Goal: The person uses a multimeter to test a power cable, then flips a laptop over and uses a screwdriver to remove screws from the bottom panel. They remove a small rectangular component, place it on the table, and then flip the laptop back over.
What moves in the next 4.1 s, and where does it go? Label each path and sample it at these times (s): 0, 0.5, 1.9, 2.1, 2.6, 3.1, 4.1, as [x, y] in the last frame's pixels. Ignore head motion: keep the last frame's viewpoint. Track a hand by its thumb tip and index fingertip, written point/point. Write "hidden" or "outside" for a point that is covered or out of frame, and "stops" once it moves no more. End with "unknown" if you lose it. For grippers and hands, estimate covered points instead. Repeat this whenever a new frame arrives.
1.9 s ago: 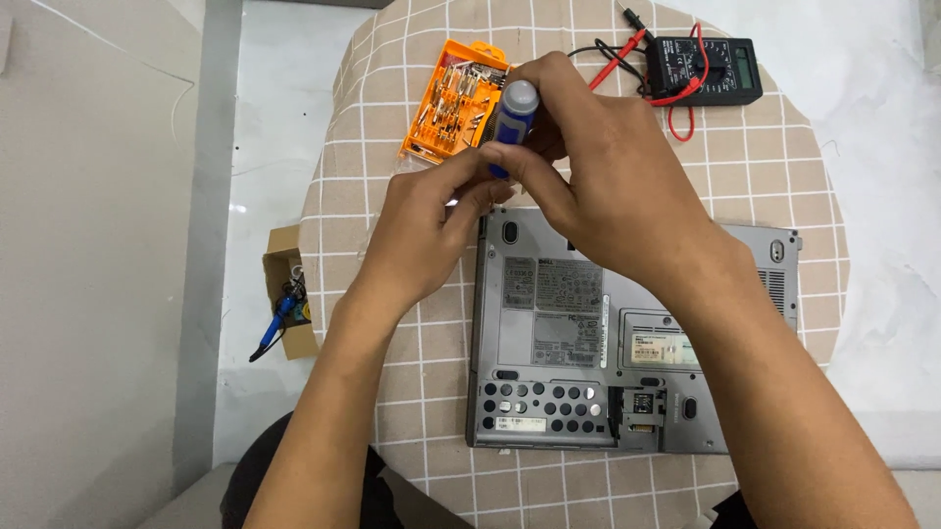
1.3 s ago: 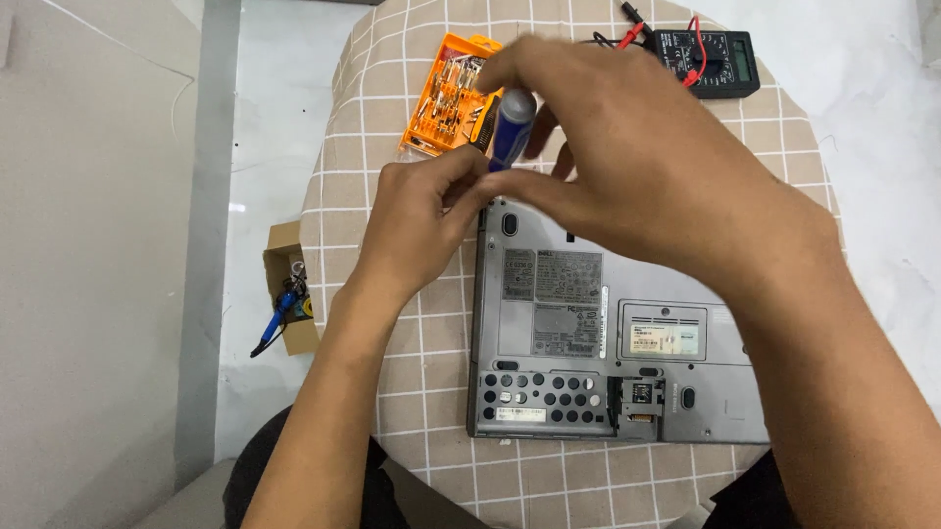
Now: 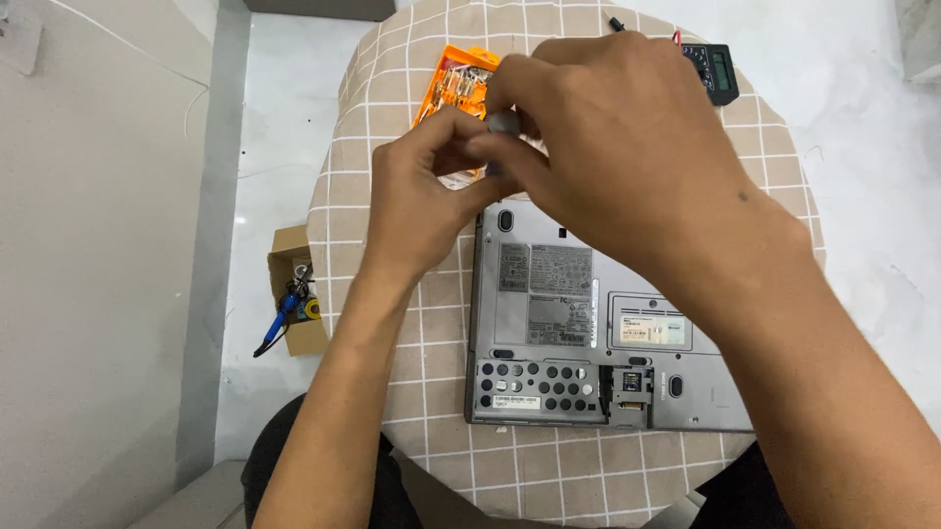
blue and grey screwdriver: [500, 144] [507, 156] [508, 169] [517, 155] [530, 152] [579, 158] [520, 147]
left hand: [525, 176]/[502, 147] [537, 186]/[515, 149] [519, 192]/[522, 150] [533, 185]/[522, 154] [485, 207]/[490, 190] [455, 206]/[469, 207] [497, 180]/[498, 187]
right hand: [489, 134]/[521, 120] [509, 132]/[522, 130] [520, 175]/[466, 152] [496, 163]/[497, 140] [532, 136]/[523, 114] [598, 143]/[599, 105] [513, 119]/[520, 100]

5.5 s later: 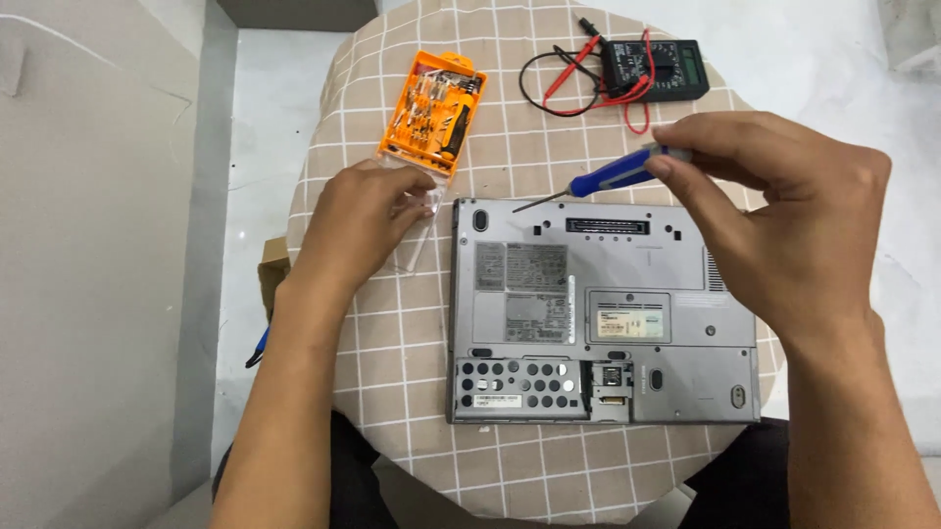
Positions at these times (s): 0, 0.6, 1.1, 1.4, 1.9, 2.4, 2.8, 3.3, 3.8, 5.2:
blue and grey screwdriver: [606, 178] [650, 134] [660, 127] [731, 119] [815, 132] [888, 146] [889, 147] [885, 155] [898, 163] [924, 168]
left hand: [424, 206]/[430, 186] [622, 164]/[640, 142] [625, 152]/[647, 128] [695, 140]/[713, 116] [776, 149]/[798, 130] [837, 163]/[869, 144] [834, 168]/[875, 143] [823, 174]/[864, 150] [853, 186]/[872, 173] [907, 198]/[915, 149]
right hand: [649, 154]/[661, 133] [670, 118]/[688, 91] [661, 145]/[682, 68] [730, 135]/[747, 85] [812, 152]/[837, 97] [885, 159]/[921, 112] [886, 153]/[923, 117] [885, 159]/[923, 122] [894, 167]/outside outside

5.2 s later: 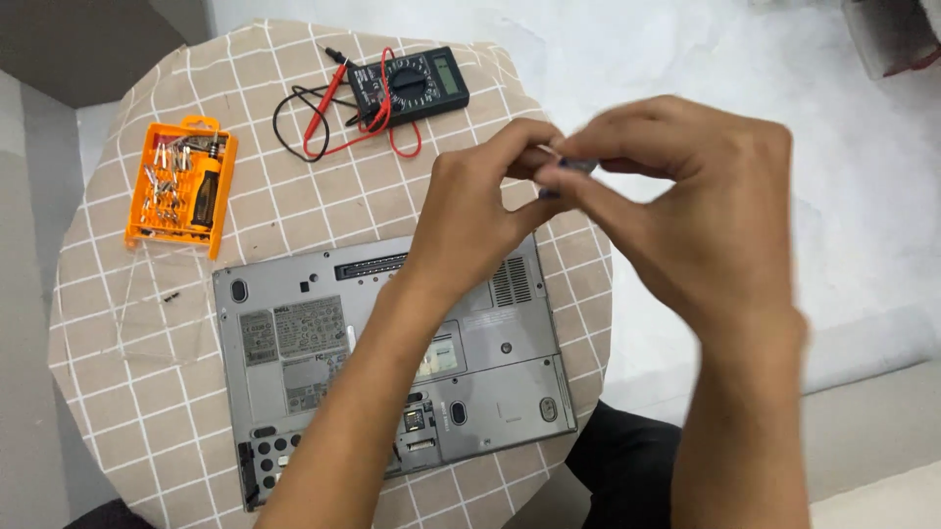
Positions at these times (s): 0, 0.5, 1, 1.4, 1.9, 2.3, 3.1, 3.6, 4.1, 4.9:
blue and grey screwdriver: [559, 176] [573, 174] [569, 173] [552, 172] [560, 188] [556, 186] [568, 188] [568, 187] [553, 154] [130, 112]
left hand: [580, 201]/[563, 152] [582, 205]/[561, 110] [575, 202]/[559, 117] [574, 200]/[557, 126] [588, 216]/[568, 147] [589, 215]/[567, 139] [590, 221]/[568, 138] [588, 224]/[568, 141] [556, 201]/[560, 171] [227, 142]/[202, 107]
right hand: [549, 166]/[550, 150] [559, 162]/[573, 140] [539, 163]/[554, 142] [541, 173]/[565, 142] [548, 170]/[559, 158] [550, 164]/[561, 156] [543, 172]/[560, 139] [539, 182]/[556, 151] [581, 141]/[605, 84] [384, 218]/[387, 216]

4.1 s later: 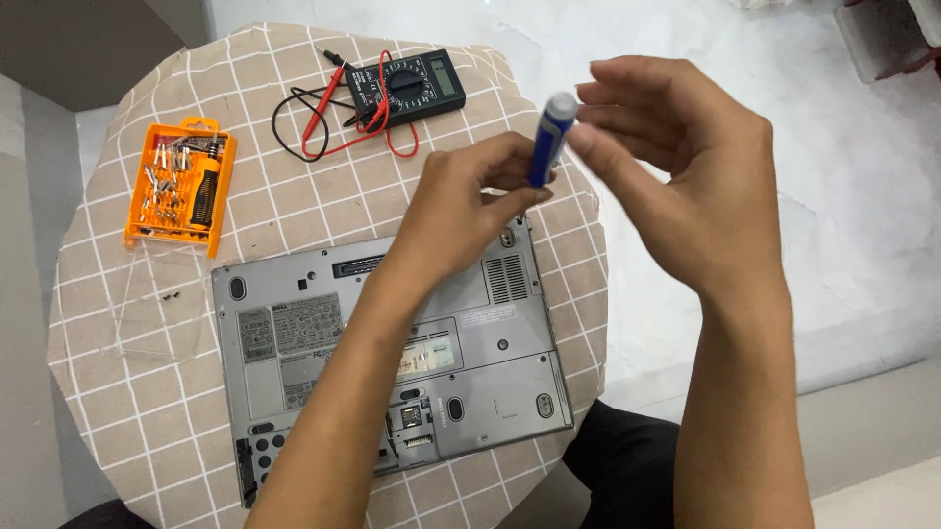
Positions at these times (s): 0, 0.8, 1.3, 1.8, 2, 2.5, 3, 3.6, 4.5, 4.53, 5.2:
blue and grey screwdriver: [545, 150] [130, 106] outside outside [354, 233] [584, 252] [611, 329] [596, 332] [591, 410] [594, 413] [584, 399]
small black screw: hidden [386, 190] [283, 235] [206, 268] [180, 279] stops
left hand: [548, 196]/[552, 167] [224, 135]/[200, 102] outside [83, 264]/[56, 223] [346, 280]/[357, 218] [563, 287]/[578, 276] [579, 348]/[589, 350] [564, 351]/[583, 342] [593, 421]/[622, 340] [593, 417]/[620, 341] [600, 423]/[603, 344]
right hand: [570, 135]/[593, 79] [378, 212]/[381, 211] [155, 252]/[147, 254] [251, 213]/[241, 203] [478, 180]/[472, 155] [595, 262]/[600, 213] [605, 335]/[653, 310] [584, 343]/[634, 322] [598, 437]/[585, 421] [602, 438]/[575, 423] [579, 446]/[586, 393]

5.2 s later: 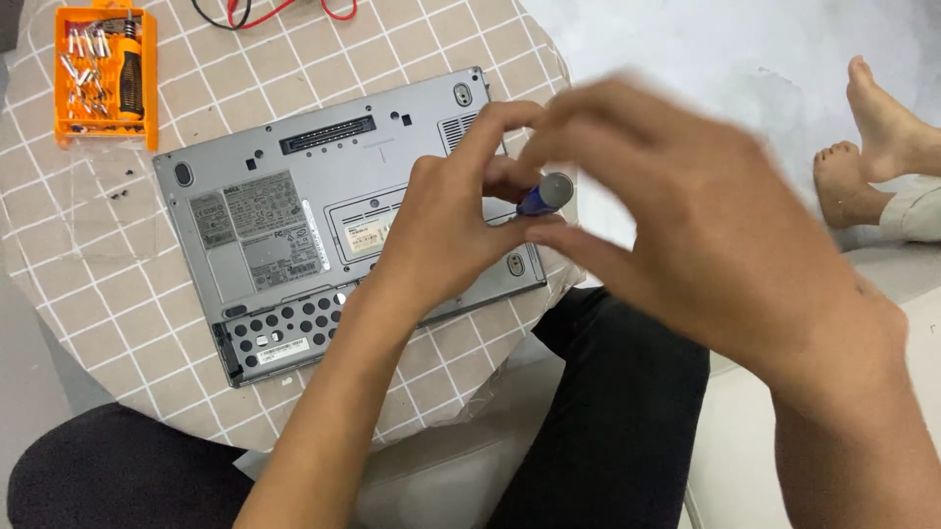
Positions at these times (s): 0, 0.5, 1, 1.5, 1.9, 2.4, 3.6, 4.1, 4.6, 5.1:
blue and grey screwdriver: [540, 198] [546, 206] [548, 200] [540, 205] [541, 209] [537, 204] [530, 200] [412, 141] outside outside
small black screw: hidden hidden hidden hidden hidden hidden hidden hidden [259, 225] [194, 229]
left hand: [559, 226]/[552, 128] [566, 228]/[549, 161] [575, 231]/[554, 166] [566, 243]/[564, 147] [572, 247]/[564, 156] [552, 229]/[565, 151] [538, 219]/[555, 183] [457, 181]/[463, 148] [15, 225]/outside outside
right hand: [531, 227]/[531, 160] [547, 231]/[582, 195] [538, 201]/[614, 206] [554, 208]/[563, 182] [557, 213]/[575, 199] [596, 214]/[537, 182] [532, 239]/[497, 168] [507, 225]/[505, 194] [230, 249]/[231, 240] [98, 215]/[82, 204]

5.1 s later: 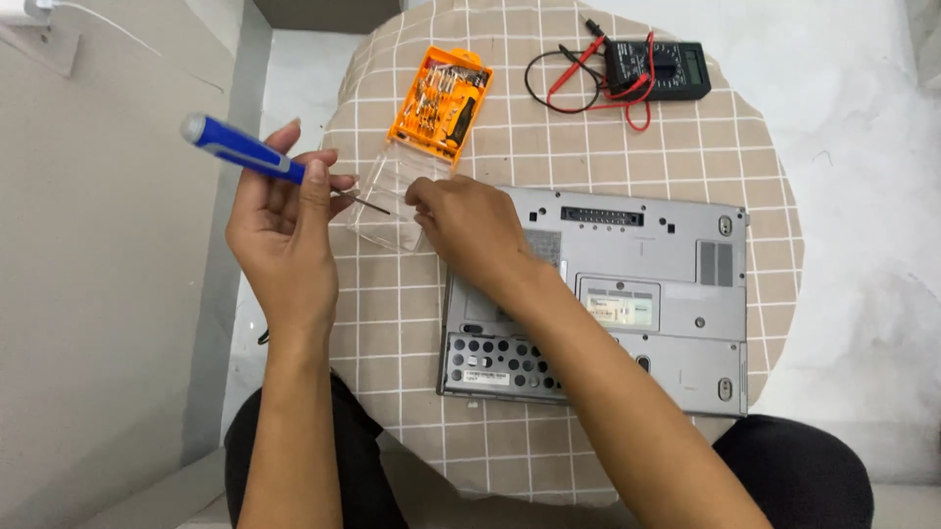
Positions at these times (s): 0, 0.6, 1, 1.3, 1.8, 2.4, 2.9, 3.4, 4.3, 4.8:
blue and grey screwdriver: [272, 162] [639, 304] [713, 300] [724, 251] [710, 231] [707, 226] [711, 227] [705, 236] [697, 278] [712, 264]
small black screw: [494, 254] [419, 230] stops
left hand: [316, 162]/[297, 130] [633, 333]/[637, 314] [699, 325]/[712, 309] [696, 275]/[701, 254] [684, 252]/[693, 243] [680, 251]/[688, 243] [681, 252]/[691, 242] [675, 260]/[680, 256] [700, 305]/[715, 223] [716, 299]/[729, 211]
right hand: [424, 214]/[413, 201] [641, 325]/[648, 258] [715, 311]/[738, 266] [727, 252]/[732, 216] [709, 228]/[716, 197] [712, 224]/[715, 194] [712, 225]/[715, 196] [699, 236]/[712, 210] [705, 298]/[730, 235] [716, 270]/[736, 250]

